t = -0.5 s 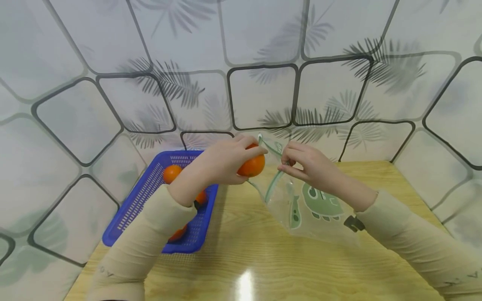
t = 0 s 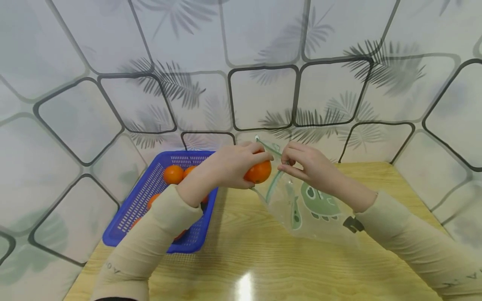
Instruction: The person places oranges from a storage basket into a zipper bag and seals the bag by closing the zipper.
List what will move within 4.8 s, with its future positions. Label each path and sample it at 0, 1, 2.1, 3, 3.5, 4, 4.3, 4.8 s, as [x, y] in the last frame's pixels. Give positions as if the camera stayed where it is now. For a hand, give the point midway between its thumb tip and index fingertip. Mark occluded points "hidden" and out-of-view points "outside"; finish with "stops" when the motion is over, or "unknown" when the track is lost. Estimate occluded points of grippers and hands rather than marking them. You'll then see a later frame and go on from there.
clear zipper bag with green dinosaur print: [300, 194] [302, 194] [299, 191] [292, 183] [289, 183] stops
orange: [258, 169] hidden hidden hidden hidden [307, 206] stops
left hand: [263, 173] [263, 171] [245, 167] [230, 162] [220, 165] [209, 165] [205, 169] [203, 172]
right hand: [282, 168] [281, 163] [279, 157] [278, 146] stops

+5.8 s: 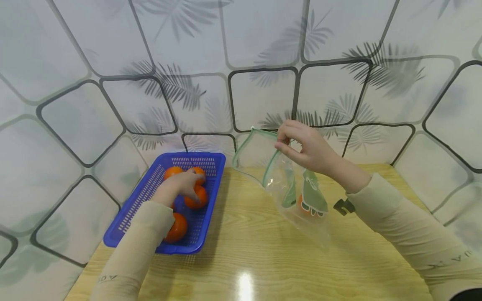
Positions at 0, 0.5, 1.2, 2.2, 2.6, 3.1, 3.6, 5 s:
orange: [196, 197] [196, 198] [197, 198] [196, 190] [195, 185] [198, 180] [200, 179] [213, 166]
left hand: [203, 191] [201, 195] [201, 195] [200, 188] [200, 185] [202, 180] [205, 181] [216, 168]

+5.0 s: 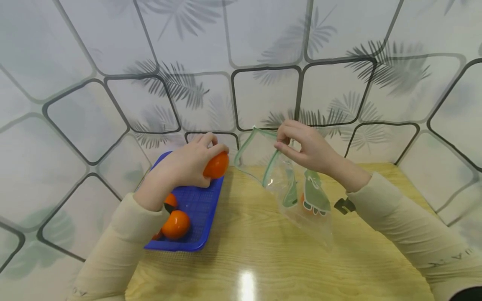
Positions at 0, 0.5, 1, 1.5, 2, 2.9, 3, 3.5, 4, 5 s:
orange: [215, 164] [225, 158] [239, 158] [247, 161] [250, 164] [291, 203] stops
left hand: [218, 166] [226, 163] [240, 162] [248, 164] [249, 168] [254, 169] [253, 169] [245, 165] [238, 163] [222, 161]

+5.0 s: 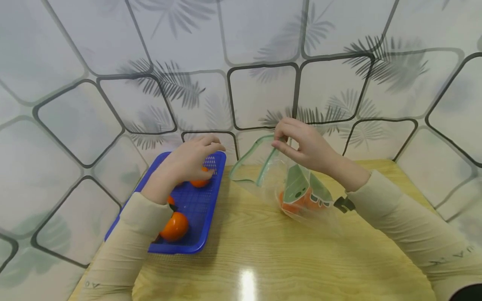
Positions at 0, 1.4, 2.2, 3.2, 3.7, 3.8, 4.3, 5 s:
left hand: [219, 161] [204, 164] [203, 168] [203, 176] [203, 175] [203, 175] [203, 174] [206, 178]

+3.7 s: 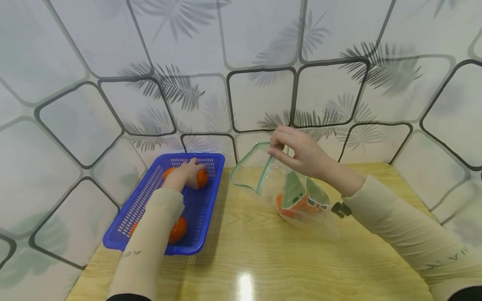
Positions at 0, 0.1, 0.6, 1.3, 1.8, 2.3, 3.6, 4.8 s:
orange: [199, 178] [199, 178] [199, 179] [201, 182] [202, 180] [201, 176] [208, 156] [239, 156]
left hand: [202, 177] [202, 177] [202, 176] [204, 179] [206, 180] [204, 177] [209, 156] [240, 160]

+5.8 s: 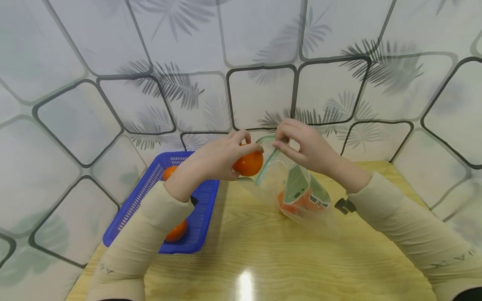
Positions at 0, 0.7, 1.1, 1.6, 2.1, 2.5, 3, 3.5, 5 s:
orange: [249, 161] [253, 168] [277, 202] stops
left hand: [251, 165] [253, 165] [249, 167] [245, 168] [241, 168] [231, 165] [218, 168] [207, 172] [188, 168]

